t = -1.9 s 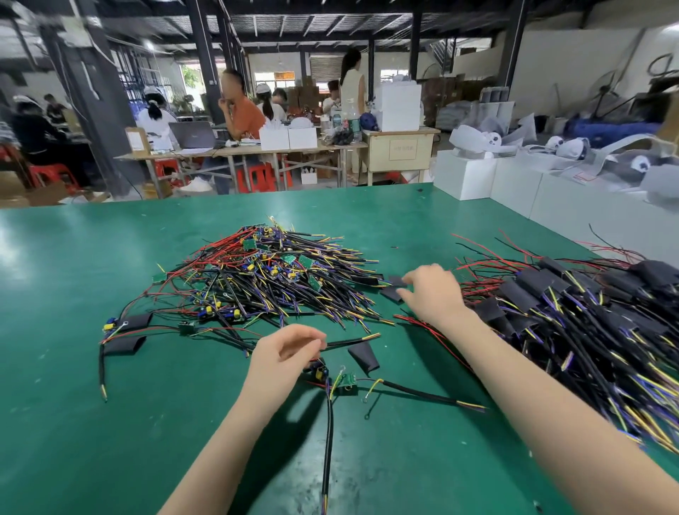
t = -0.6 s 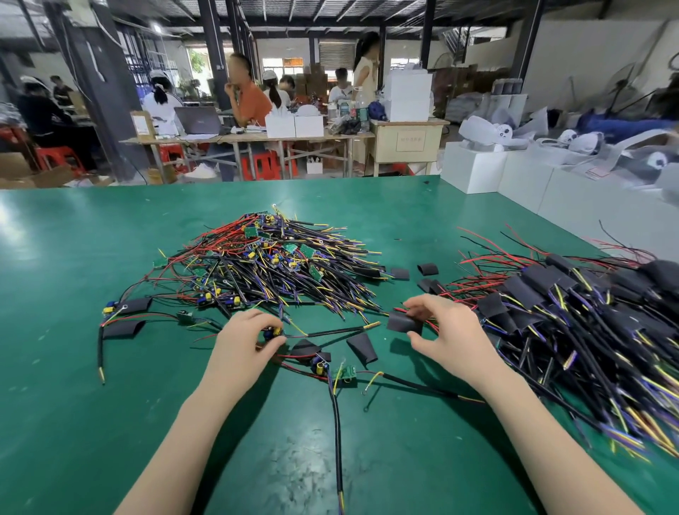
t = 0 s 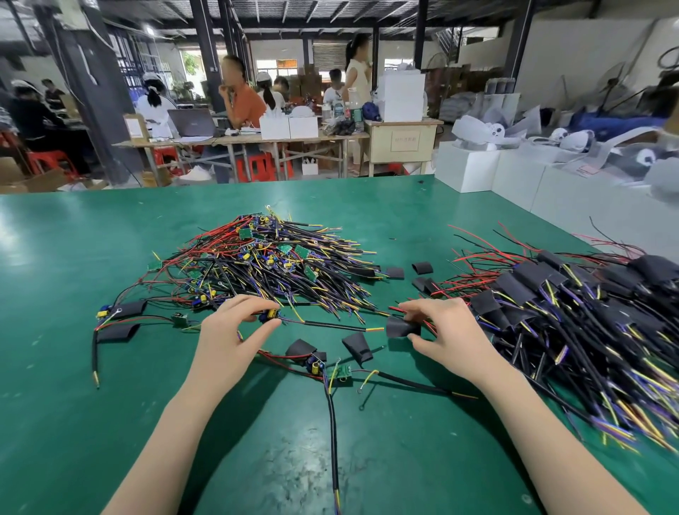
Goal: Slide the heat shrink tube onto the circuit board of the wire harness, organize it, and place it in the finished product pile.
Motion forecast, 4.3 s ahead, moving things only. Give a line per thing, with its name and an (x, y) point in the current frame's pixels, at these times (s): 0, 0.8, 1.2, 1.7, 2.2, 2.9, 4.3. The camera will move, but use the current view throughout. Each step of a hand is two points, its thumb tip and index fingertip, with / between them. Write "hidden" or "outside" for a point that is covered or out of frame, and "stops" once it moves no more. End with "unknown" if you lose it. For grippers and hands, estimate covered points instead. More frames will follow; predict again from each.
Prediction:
wire harness with circuit board: (267, 315) (265, 311) (294, 333) (321, 346) (329, 345) (330, 352) (336, 347)
black heat shrink tube: (401, 328) (394, 320) (373, 341) (358, 347) (358, 349) (353, 355) (355, 350)
left hand: (276, 323)/(280, 309) (265, 320)/(269, 306) (304, 337)/(303, 333) (326, 358)/(329, 333) (327, 355)/(335, 335) (327, 367)/(331, 333) (329, 359)/(331, 341)
right hand: (412, 337)/(400, 307) (405, 332)/(396, 302) (384, 353)/(371, 319) (365, 358)/(353, 335) (368, 360)/(353, 340) (359, 365)/(347, 343) (359, 360)/(347, 336)

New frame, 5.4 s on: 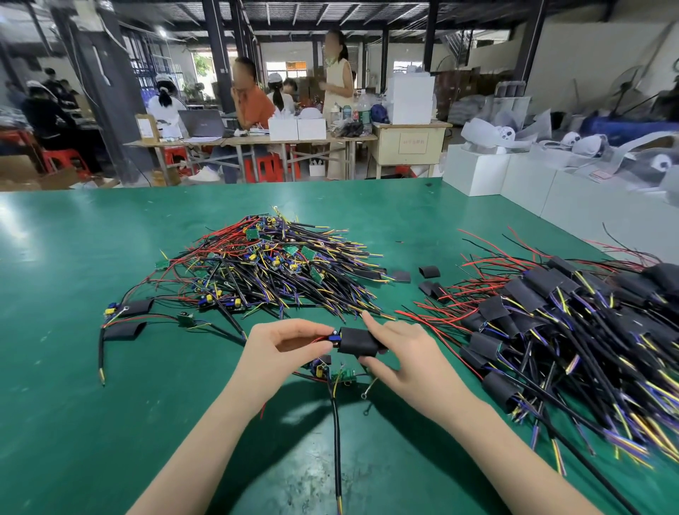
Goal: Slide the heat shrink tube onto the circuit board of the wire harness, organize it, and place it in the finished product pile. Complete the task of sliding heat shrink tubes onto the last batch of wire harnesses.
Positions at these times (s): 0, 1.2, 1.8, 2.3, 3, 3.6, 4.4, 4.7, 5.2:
wire harness with circuit board: (348, 341) (556, 250) hidden hidden hidden hidden hidden hidden hidden
black heat shrink tube: (360, 342) (553, 248) hidden hidden hidden hidden hidden hidden hidden
wire harness with circuit board: hidden hidden hidden (326, 268) (305, 336) (296, 345) (273, 310) (271, 310) (266, 311)
black heat shrink tube: hidden hidden hidden hidden hidden (414, 277) (404, 277) (395, 293) (396, 296)
left hand: (328, 348)/(332, 333) (315, 332)/(322, 314) (290, 335)/(303, 329) (289, 329)/(296, 310) (310, 337)/(302, 322) (306, 344)/(306, 334) (281, 311)/(284, 309) (279, 312)/(282, 310) (270, 313)/(274, 308)
right hand: (360, 358)/(359, 313) (551, 262)/(572, 243) (371, 298)/(374, 290) (361, 258)/(359, 261) (376, 315)/(374, 330) (405, 273)/(419, 276) (402, 291)/(406, 279) (397, 307)/(393, 295) (399, 308)/(391, 294)

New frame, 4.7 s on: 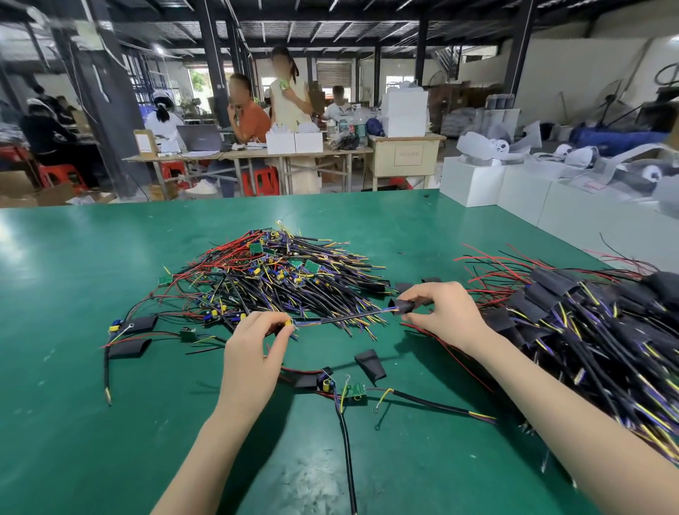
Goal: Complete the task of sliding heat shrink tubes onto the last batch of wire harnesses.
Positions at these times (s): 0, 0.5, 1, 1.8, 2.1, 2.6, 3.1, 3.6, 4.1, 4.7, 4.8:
wire harness with circuit board: (280, 325) (275, 326) (296, 333) (347, 363) (345, 363) (346, 368) (347, 362) (352, 363) (359, 364) (362, 369) (361, 357)
black heat shrink tube: (402, 306) (403, 309) (405, 332) (374, 357) (372, 361) (371, 365) (370, 365) (372, 365) (370, 365) (368, 370) (365, 356)
left hand: (289, 328)/(291, 325) (279, 328)/(282, 323) (302, 335)/(307, 333) (342, 364)/(351, 351) (335, 364)/(347, 347) (334, 363)/(353, 361) (343, 370)/(349, 356) (344, 376)/(346, 355) (340, 368)/(348, 354) (346, 375)/(348, 367) (343, 366)/(344, 360)
right hand: (404, 320)/(400, 308) (407, 321)/(398, 307) (411, 327)/(400, 319) (377, 371)/(371, 351) (379, 373)/(368, 357) (369, 383)/(360, 357) (369, 383)/(360, 357) (370, 381)/(362, 359) (370, 381)/(358, 356) (364, 378)/(350, 350) (364, 371)/(360, 330)

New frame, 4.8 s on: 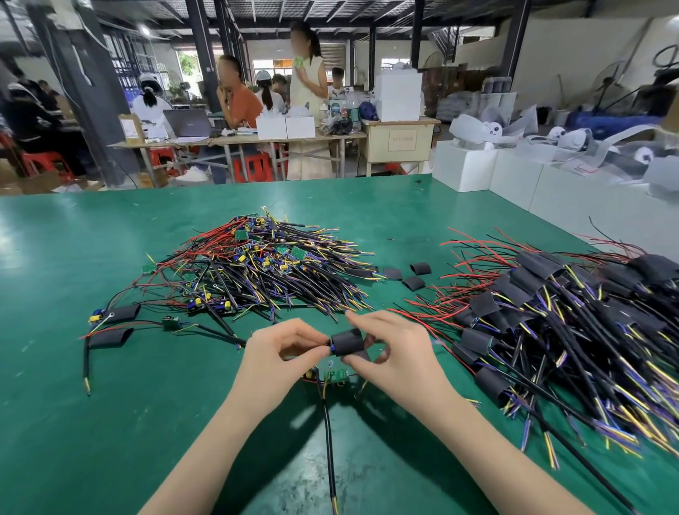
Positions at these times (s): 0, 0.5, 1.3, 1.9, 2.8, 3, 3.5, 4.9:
wire harness with circuit board: (343, 343) (337, 340) (401, 290) hidden hidden hidden hidden hidden
black heat shrink tube: (347, 342) (338, 339) (401, 289) hidden hidden hidden hidden hidden
black heat shrink tube: (414, 282) (414, 282) (414, 282) (414, 282) (387, 297) (384, 293) (380, 354) (384, 361)
left hand: (324, 352)/(326, 346) (320, 350)/(320, 344) (324, 337)/(322, 310) (300, 339)/(311, 333) (282, 341)/(296, 340) (282, 339)/(294, 336) (252, 304)/(268, 274) (260, 279)/(269, 271)
right hand: (346, 358)/(342, 316) (345, 358)/(336, 343) (403, 298)/(400, 280) (448, 245)/(449, 241) (382, 292)/(388, 282) (380, 294)/(380, 286) (372, 362)/(373, 348) (372, 365)/(371, 347)

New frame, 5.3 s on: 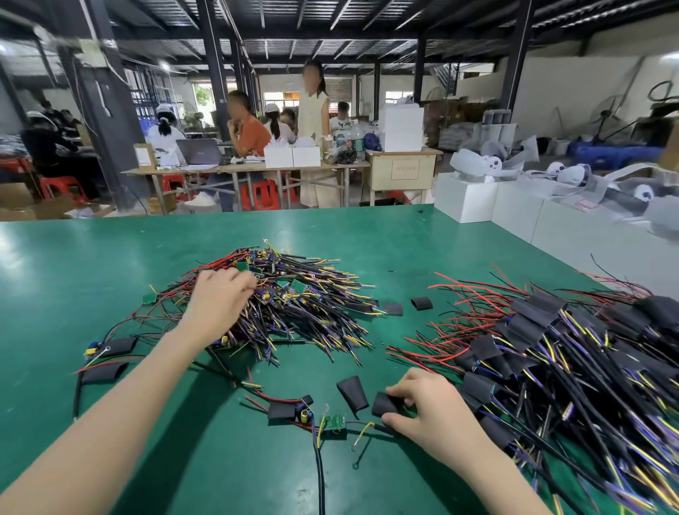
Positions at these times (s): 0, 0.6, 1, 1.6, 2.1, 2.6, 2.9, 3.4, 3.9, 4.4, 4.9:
wire harness with circuit board: (239, 289) (222, 298) (175, 261) (184, 253) (248, 396) (279, 413) (301, 410) (333, 411) (333, 405) (333, 410) (333, 412)
black heat shrink tube: (387, 405) (386, 407) (384, 406) (386, 400) (389, 373) (372, 402) (368, 404) (365, 407) (359, 403) (357, 409) (353, 410)
left hand: (249, 288)/(251, 285) (244, 286)/(254, 284) (200, 217)/(206, 209) (211, 182)/(225, 174) (299, 378)/(314, 384) (320, 401)/(328, 406) (338, 424)/(327, 378) (317, 417)/(315, 420) (324, 403)/(328, 410) (323, 406)/(328, 410) (322, 411)/(326, 414)
right hand: (381, 411)/(389, 398) (380, 412)/(377, 392) (379, 413)/(374, 394) (383, 405)/(384, 388) (391, 387)/(384, 362) (379, 413)/(379, 396) (370, 422)/(371, 407) (367, 422)/(364, 401) (363, 418)/(354, 391) (359, 423)/(347, 391) (355, 422)/(344, 392)

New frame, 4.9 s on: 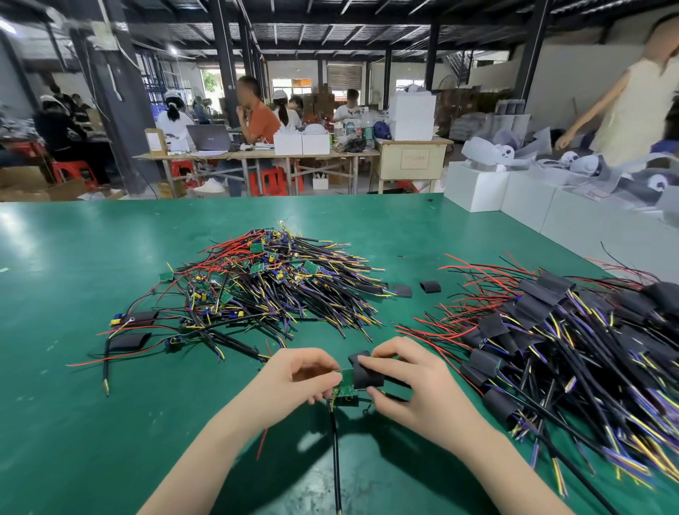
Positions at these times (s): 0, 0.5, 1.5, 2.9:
wire harness with circuit board: (347, 378) (346, 378) (354, 379) (442, 346)
black heat shrink tube: (367, 374) (361, 375) (367, 377) (442, 346)
left hand: (337, 377)/(341, 379) (339, 374)/(341, 382) (340, 386)/(343, 378) (335, 367)/(340, 360)
right hand: (368, 387)/(358, 359) (363, 388)/(353, 357) (366, 395)/(353, 363) (429, 363)/(437, 337)

